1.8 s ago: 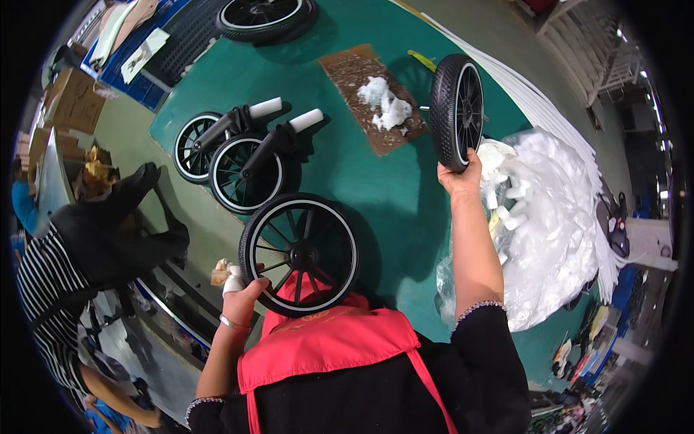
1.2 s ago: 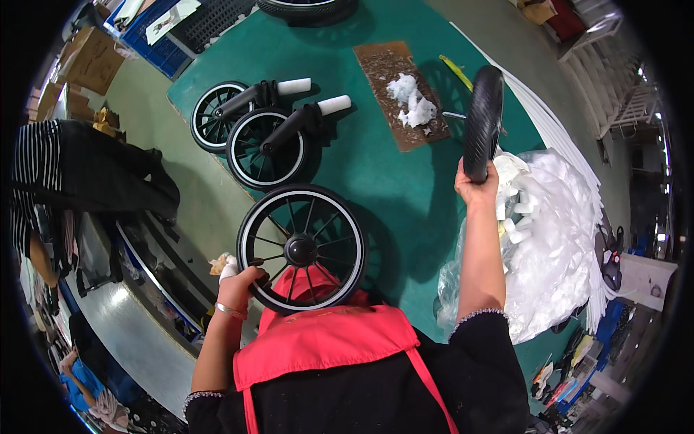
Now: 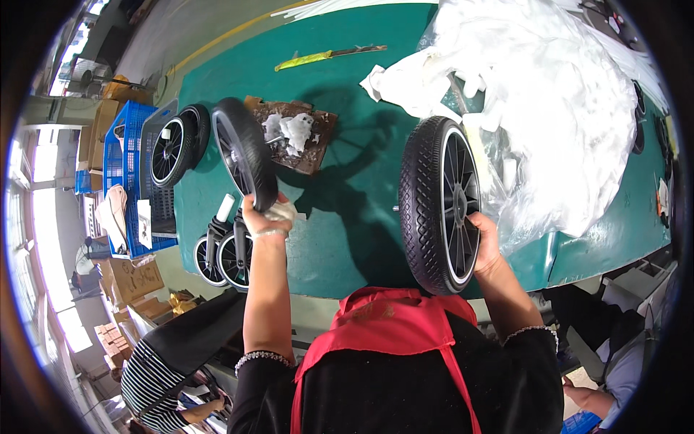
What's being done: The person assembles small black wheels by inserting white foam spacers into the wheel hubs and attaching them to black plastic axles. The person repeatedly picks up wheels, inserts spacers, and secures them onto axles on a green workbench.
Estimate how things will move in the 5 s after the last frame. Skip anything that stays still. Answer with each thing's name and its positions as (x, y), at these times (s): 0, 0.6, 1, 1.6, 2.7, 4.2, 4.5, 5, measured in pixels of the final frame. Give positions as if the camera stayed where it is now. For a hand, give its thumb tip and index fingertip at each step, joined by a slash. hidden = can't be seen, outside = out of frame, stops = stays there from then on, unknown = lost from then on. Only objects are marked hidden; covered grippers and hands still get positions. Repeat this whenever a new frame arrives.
large black spoked wheel: (244, 154) (205, 256) (261, 153) (207, 193) (254, 158) (255, 207) (214, 153) (245, 128)
large black spoked wheel: (441, 205) (395, 245) (416, 244) (401, 235) (438, 226) (339, 226) (401, 216) (399, 187)
left hand: (253, 191)/(260, 187) (248, 269)/(258, 257) (266, 189)/(273, 187) (239, 216)/(252, 212) (252, 194)/(261, 190) (268, 243)/(291, 240) (216, 196)/(231, 189) (218, 151)/(220, 156)
right hand: (469, 216)/(442, 209) (448, 240)/(441, 233) (461, 244)/(455, 238) (451, 234)/(447, 229) (486, 238)/(484, 225) (418, 200)/(402, 197) (454, 213)/(431, 203) (449, 202)/(439, 197)

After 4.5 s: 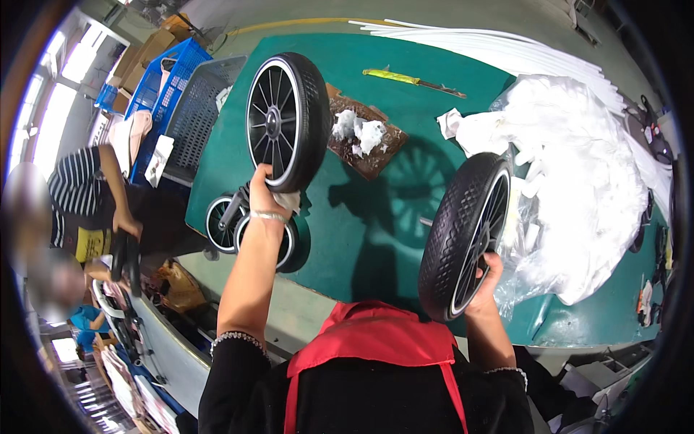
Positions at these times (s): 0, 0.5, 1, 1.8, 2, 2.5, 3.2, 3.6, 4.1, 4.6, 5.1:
large black spoked wheel: (285, 122) (311, 113) (292, 130) (284, 120) (282, 122) (288, 132) (289, 129) (299, 129) (282, 128) (275, 149) (282, 150)
large black spoked wheel: (466, 237) (451, 219) (432, 219) (437, 253) (429, 226) (432, 243) (445, 265) stops
left hand: (269, 163)/(286, 163) (277, 123)/(276, 129) (259, 137)/(262, 140) (266, 151)/(280, 145) (263, 153)/(277, 145) (263, 151)/(267, 155) (266, 152)/(272, 154) (266, 155)/(270, 154) (259, 160)/(266, 157) (261, 182)/(269, 174) (264, 182)/(280, 173)
right hand: (486, 253)/(471, 239) (479, 244)/(471, 238) (471, 248)/(462, 242) (473, 275)/(470, 264) (473, 250)/(469, 240) (467, 263)/(467, 258) (490, 227)/(490, 198) (364, 135)/(359, 109) (382, 156)/(355, 139) (400, 174)/(388, 144) (405, 184)/(403, 155)

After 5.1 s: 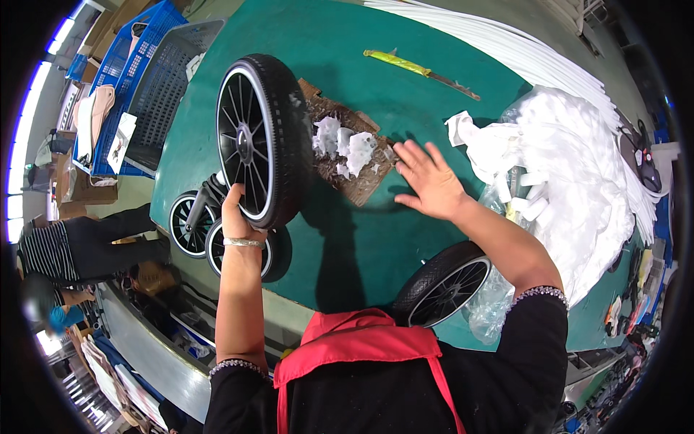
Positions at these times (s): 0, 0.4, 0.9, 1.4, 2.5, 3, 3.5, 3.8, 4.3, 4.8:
large black spoked wheel: (261, 141) (215, 156) (265, 153) (338, 142) (258, 225) (243, 245) (293, 250) (321, 284) (347, 292) (338, 278)
white wiping cloth: (489, 146) (481, 145) (554, 187) (325, 388) (412, 237) (417, 209) (394, 269) (233, 355) (342, 323) (322, 376)
left hand: (239, 182)/(258, 169) (260, 191)/(275, 187) (298, 215)/(315, 212) (299, 259)/(333, 243) (277, 282)/(291, 280) (264, 295)/(275, 291) (291, 299)/(307, 307) (318, 324)/(330, 326) (336, 335)/(348, 338) (336, 311)/(350, 303)
right hand: (402, 192)/(404, 157) (468, 132)/(472, 129) (592, 246)/(585, 220) (338, 398)/(312, 364) (442, 206)/(454, 197) (374, 257)/(376, 245) (376, 345)/(363, 331) outside (205, 352)/(226, 320) (236, 385)/(242, 374)

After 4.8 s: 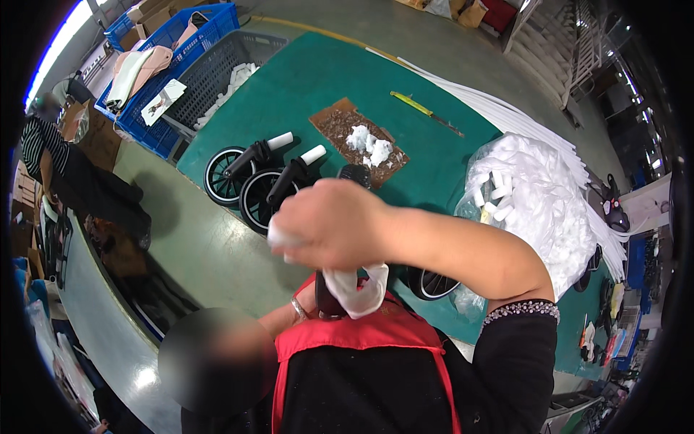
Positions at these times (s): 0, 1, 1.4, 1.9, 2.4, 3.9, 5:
large black spoked wheel: (343, 255) (334, 250) (337, 263) (325, 221) (347, 233) (359, 231) (359, 231)
white wiping cloth: (352, 284) (343, 152) (254, 248) (427, 205) (463, 184) (454, 181) (454, 181)
left hand: (344, 273)/(356, 270) (369, 297)/(367, 277) (362, 296)/(363, 271) (355, 265)/(364, 283) (360, 266)/(374, 284) (280, 270)/(273, 260) (360, 286)/(362, 268)
right hand: (289, 248)/(300, 236) (358, 164)/(356, 159) (266, 277)/(279, 249) (436, 148)/(437, 156) (479, 164)/(480, 165) (491, 199)/(498, 185) (383, 313)/(396, 280)

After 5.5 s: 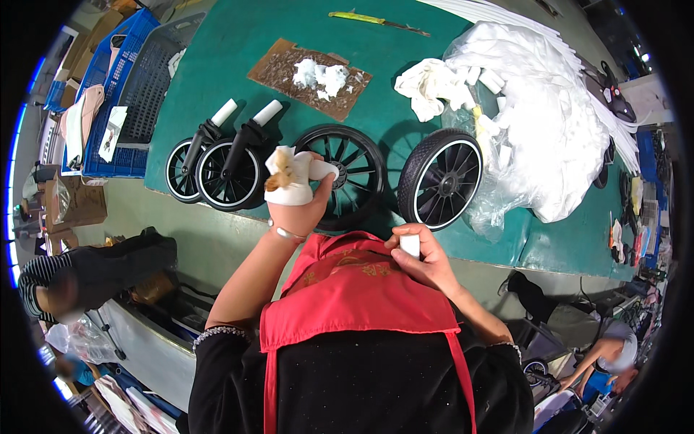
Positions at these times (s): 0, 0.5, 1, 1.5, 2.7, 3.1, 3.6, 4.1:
large black spoked wheel: (338, 177) (338, 177) (338, 177) (338, 177) (338, 177) (334, 182) (332, 201) (336, 206)
large black spoked wheel: (441, 180) (438, 180) (464, 188) (437, 208) stops
white wiping cloth: (432, 88) (432, 88) (432, 88) (432, 88) (432, 88) (400, 114) (400, 142) (342, 172)
white foam spacer tube: (321, 170) (327, 173) (333, 175) (333, 175) (333, 175) (333, 184) (330, 208) (339, 214)
white foam spacer tube: (410, 245) (465, 175) (499, 174) (474, 260) (457, 208) stops
left hand: (331, 177)/(321, 163) (336, 182)/(331, 167) (420, 213)/(409, 165) (416, 248)/(408, 243) (339, 232)/(335, 226) (315, 211)/(282, 191) (297, 226)/(273, 198) (307, 228)/(281, 198)
right hand: (395, 254)/(395, 233) (452, 183)/(452, 151) (491, 182)/(482, 158) (468, 257)/(471, 244) (459, 137)/(475, 113) (412, 130)/(411, 120) (408, 165)/(412, 155) (324, 165)/(326, 156)

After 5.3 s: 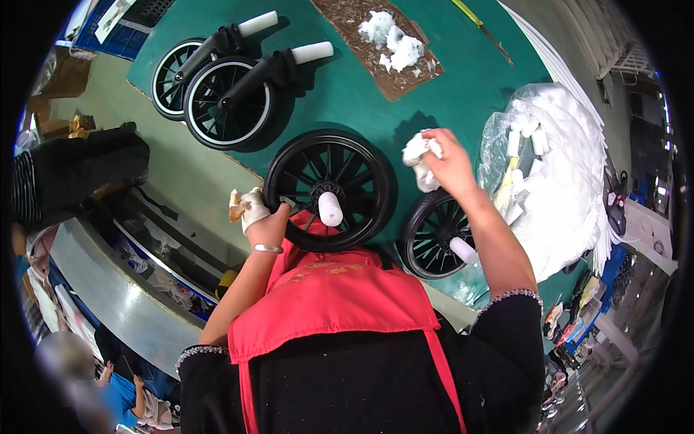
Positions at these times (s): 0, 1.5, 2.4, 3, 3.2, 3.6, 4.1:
large black spoked wheel: (330, 191) (315, 224) (233, 100) (277, 155) (302, 172) (328, 169) (328, 169)
white wiping cloth: (422, 157) (299, 143) (289, 193) (524, 171) (562, 196) (424, 185) (535, 214)
white foam spacer tube: (330, 209) (363, 254) (175, 86) (269, 208) (301, 183) (321, 170) (321, 170)
left hand: (283, 203)/(268, 189) (292, 228)/(278, 196) (177, 158)/(189, 154) (208, 193)/(212, 158) (243, 178)/(250, 166) (268, 188)/(246, 179) (445, 261)/(452, 239)
right hand: (424, 154)/(420, 137) (312, 143)/(307, 121) (344, 129)/(291, 120) (543, 188)/(540, 159) (558, 204)/(563, 188) (446, 191)/(437, 181) (553, 214)/(547, 194)

